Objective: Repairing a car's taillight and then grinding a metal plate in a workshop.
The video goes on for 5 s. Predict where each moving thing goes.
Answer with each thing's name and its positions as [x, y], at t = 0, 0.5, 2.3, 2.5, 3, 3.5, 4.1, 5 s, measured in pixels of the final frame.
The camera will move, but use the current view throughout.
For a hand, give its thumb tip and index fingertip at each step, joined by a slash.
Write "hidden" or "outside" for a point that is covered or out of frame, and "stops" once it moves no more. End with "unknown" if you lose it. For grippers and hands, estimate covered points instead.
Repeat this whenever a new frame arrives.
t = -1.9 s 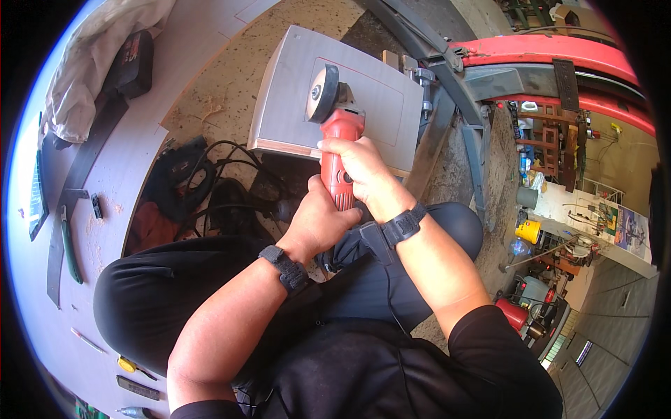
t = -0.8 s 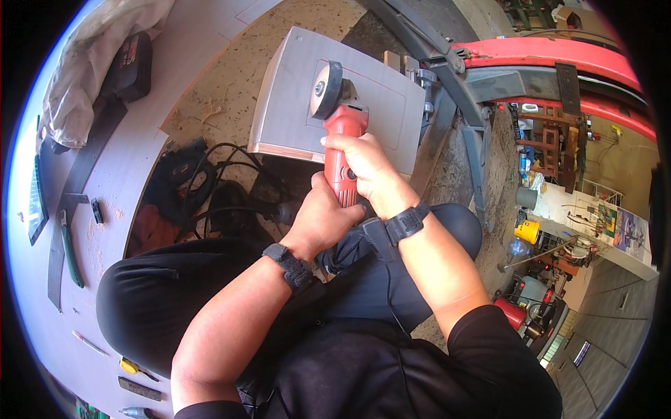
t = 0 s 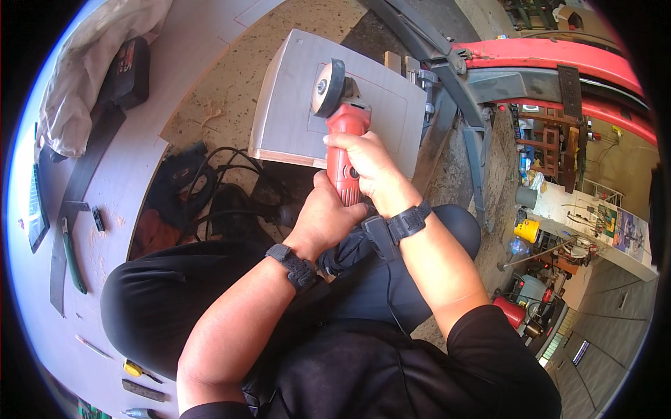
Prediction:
red angle grinder: [346, 125] [346, 121] [349, 108] [346, 115] [350, 140] [347, 146] stops
left hand: [361, 208]/[331, 183] [362, 205]/[331, 178] [365, 190]/[336, 166] [363, 198]/[333, 174] [367, 225]/[332, 198] [366, 230]/[332, 206] stops
right hand: [328, 137]/[335, 138] [327, 133]/[334, 135] [331, 120]/[337, 122] [329, 127]/[334, 128] [331, 153]/[336, 154] [328, 158]/[332, 158] stops

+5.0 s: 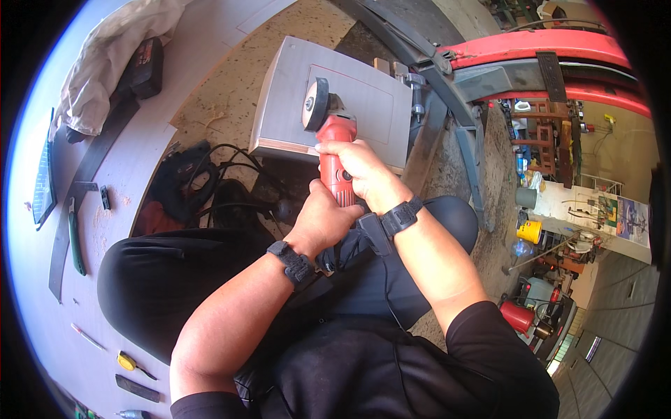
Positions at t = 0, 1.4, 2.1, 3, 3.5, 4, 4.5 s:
red angle grinder: [335, 133] [334, 123] [334, 115] [337, 107] [335, 110] [332, 114] [354, 127]
left hand: [359, 210]/[326, 191] [354, 196]/[325, 181] [353, 189]/[325, 173] [352, 180]/[327, 165] [353, 183]/[326, 166] [353, 187]/[325, 170] [378, 205]/[342, 185]
right hand: [318, 146]/[324, 148] [316, 133]/[324, 135] [317, 125]/[324, 128] [319, 116]/[326, 119] [317, 120]/[324, 122] [314, 125]/[322, 127] [337, 139]/[343, 141]

